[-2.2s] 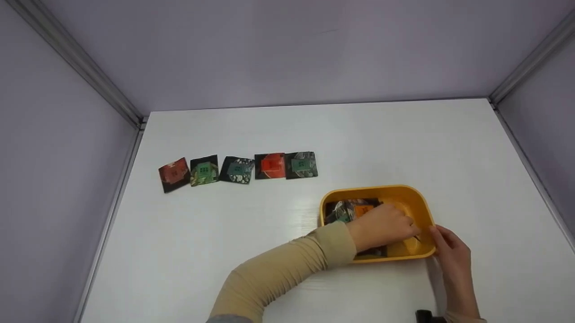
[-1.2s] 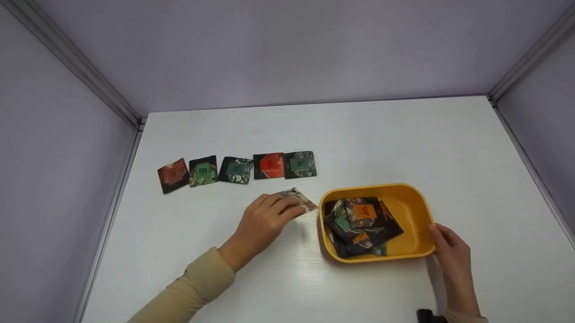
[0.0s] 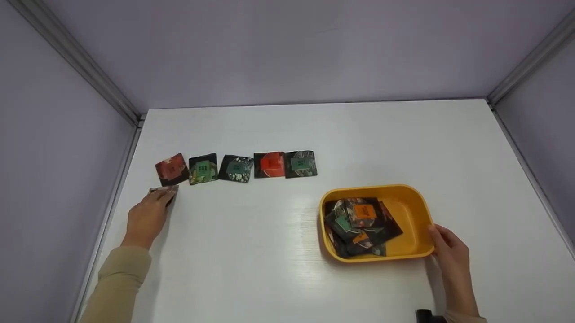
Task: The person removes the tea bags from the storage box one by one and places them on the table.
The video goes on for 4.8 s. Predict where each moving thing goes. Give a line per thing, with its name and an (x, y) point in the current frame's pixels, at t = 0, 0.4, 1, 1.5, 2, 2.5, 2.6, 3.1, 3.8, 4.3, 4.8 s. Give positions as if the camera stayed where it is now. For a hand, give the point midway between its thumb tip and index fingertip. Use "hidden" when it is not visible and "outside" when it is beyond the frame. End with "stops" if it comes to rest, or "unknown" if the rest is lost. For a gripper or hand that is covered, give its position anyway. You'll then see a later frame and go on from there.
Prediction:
orange and black tea bag: (364, 213) (364, 213) (364, 213) (364, 213) (364, 213) (366, 212) (366, 212) (368, 212) (374, 220) (377, 227) (356, 241)
left hand: (173, 196) (180, 200) (225, 201) (280, 206) (328, 212) (376, 211) (381, 213) (372, 217) (375, 219) (387, 220) (361, 237)

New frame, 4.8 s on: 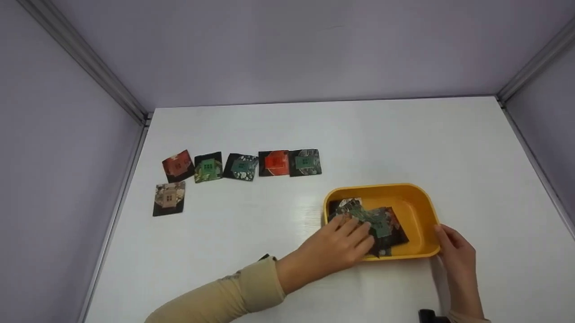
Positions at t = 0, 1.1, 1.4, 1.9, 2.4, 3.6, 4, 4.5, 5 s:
orange and black tea bag: (359, 240) (226, 199) (210, 193) (208, 195) stops
left hand: (365, 236) (232, 203) (217, 195) (213, 199) (216, 200) (342, 202) (364, 207) (360, 229) (362, 223)

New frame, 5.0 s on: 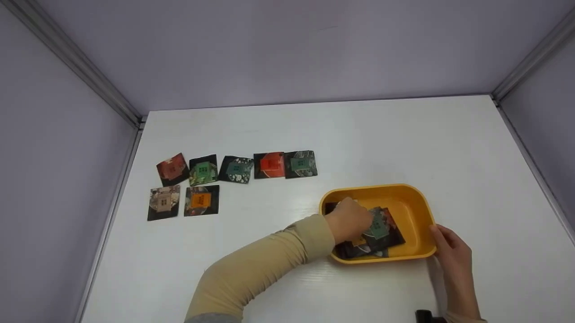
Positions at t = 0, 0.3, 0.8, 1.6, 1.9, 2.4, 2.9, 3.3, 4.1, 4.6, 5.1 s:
green and black tea bag: (354, 222) (356, 220) (323, 202) (240, 190) (235, 193) (236, 197) stops
left hand: (358, 225) (362, 220) (334, 205) (252, 190) (246, 194) (246, 200) (246, 202) (265, 210) (347, 237) (386, 225) (377, 228)

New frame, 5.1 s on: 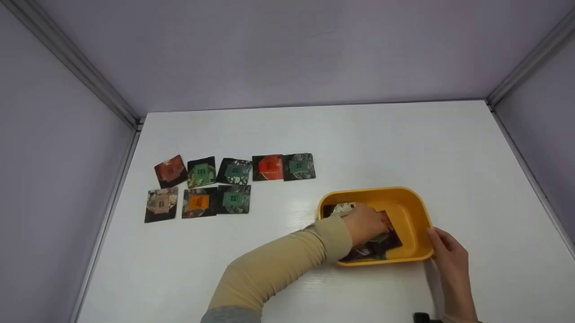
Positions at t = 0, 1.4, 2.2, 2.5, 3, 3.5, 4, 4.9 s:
dark green tea bag: (374, 231) (331, 207) (276, 186) (271, 191) (269, 197) stops
left hand: (375, 230) (341, 204) (278, 189) (269, 191) (270, 201) (278, 201) (323, 214) (369, 238)

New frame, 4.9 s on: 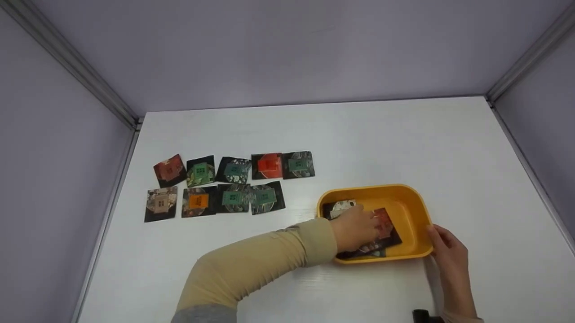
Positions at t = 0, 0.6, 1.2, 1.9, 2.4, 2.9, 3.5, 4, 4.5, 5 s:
orange and black tea bag: (361, 236) (362, 236) (364, 237) (361, 225) (330, 193) (297, 184) (292, 193) stops
left hand: (368, 236) (371, 245) (368, 247) (369, 226) (338, 197) (305, 184) (301, 196) (302, 195) (321, 186) (382, 213)

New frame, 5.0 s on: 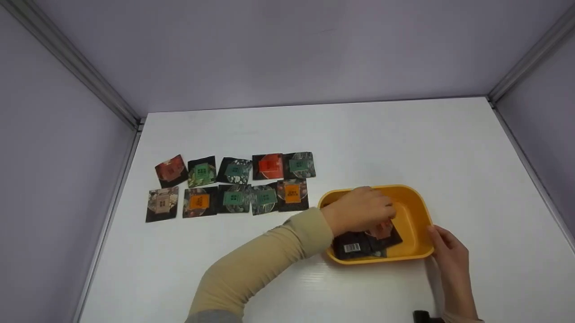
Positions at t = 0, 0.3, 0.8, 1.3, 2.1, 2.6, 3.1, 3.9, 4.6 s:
red and black tea bag: (382, 231) (382, 231) (383, 227) (387, 225) (414, 225) (359, 223) (272, 222) (161, 229) (156, 235)
left hand: (383, 214) (393, 221) (385, 232) (390, 236) (411, 219) (366, 223) (273, 223) (165, 231) (172, 241)

